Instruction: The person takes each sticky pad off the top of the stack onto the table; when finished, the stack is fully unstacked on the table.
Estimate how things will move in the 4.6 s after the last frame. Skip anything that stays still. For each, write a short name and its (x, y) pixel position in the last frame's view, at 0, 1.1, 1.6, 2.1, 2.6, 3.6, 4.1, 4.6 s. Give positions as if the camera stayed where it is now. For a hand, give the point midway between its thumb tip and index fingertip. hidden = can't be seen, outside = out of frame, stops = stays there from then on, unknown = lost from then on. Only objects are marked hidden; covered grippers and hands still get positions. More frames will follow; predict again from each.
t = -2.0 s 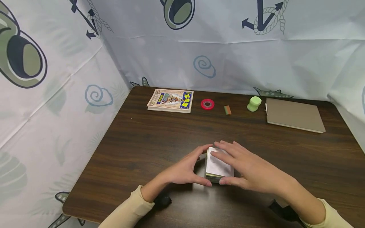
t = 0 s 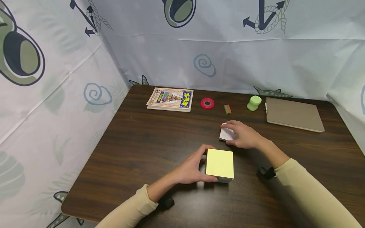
yellow sticky pad: (220, 163) (220, 163) (220, 163) (220, 163) (239, 142) (255, 137) stops
right hand: (219, 134) (215, 137) (206, 169) (207, 167) (227, 146) (244, 138) (240, 136) (213, 158)

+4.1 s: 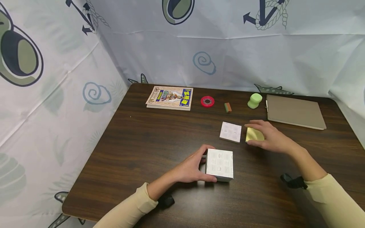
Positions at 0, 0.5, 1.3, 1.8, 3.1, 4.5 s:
white printed sticky pad: (220, 163) (220, 163) (221, 163) (239, 151) (285, 142) (286, 142)
right hand: (240, 135) (213, 158) (210, 168) (228, 154) (274, 143) (213, 167)

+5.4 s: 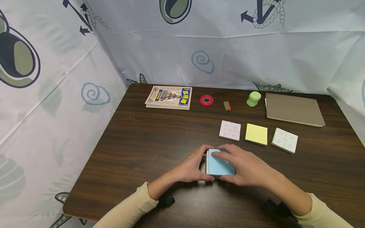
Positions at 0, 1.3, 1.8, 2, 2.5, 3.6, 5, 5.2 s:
blue sticky pad: (222, 162) (318, 147) stops
cream printed sticky pad: hidden (219, 164) (219, 164) (219, 164) (219, 164) (219, 164) (251, 157) (250, 157)
right hand: (212, 166) (307, 145) (306, 146) (306, 146) (282, 138) (209, 167) (241, 159) (240, 160)

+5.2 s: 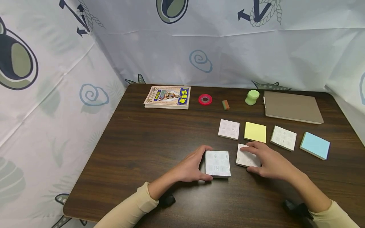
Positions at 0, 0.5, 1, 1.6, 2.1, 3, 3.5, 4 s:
bluish-white printed sticky pad: (217, 163) (217, 163) (217, 163) (218, 164) (223, 163) (279, 158) stops
right hand: (239, 158) (238, 157) (220, 161) (207, 167) (211, 167) (266, 160) stops

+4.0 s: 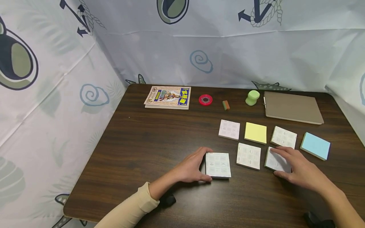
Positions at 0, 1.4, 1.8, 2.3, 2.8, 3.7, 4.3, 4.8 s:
white printed sticky pad: (218, 165) (218, 165) (220, 165) (258, 159) (312, 170) stops
right hand: (267, 161) (207, 169) (209, 168) (246, 161) (298, 171) (291, 162) (224, 171) (210, 170)

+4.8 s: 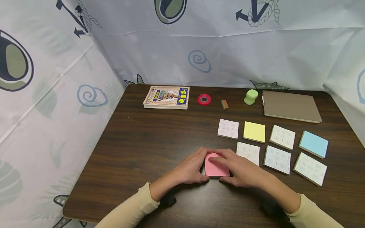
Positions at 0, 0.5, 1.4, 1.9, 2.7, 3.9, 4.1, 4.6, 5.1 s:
pink sticky pad: (217, 165) (224, 164) (205, 119) stops
yellow sticky pad: hidden (215, 166) (215, 166) (215, 166) (215, 166) (219, 167) (223, 167) (230, 145) (205, 134)
right hand: (210, 170) (218, 168) (199, 122) (196, 121) (209, 148) (212, 172) (216, 173) (222, 152) (198, 139)

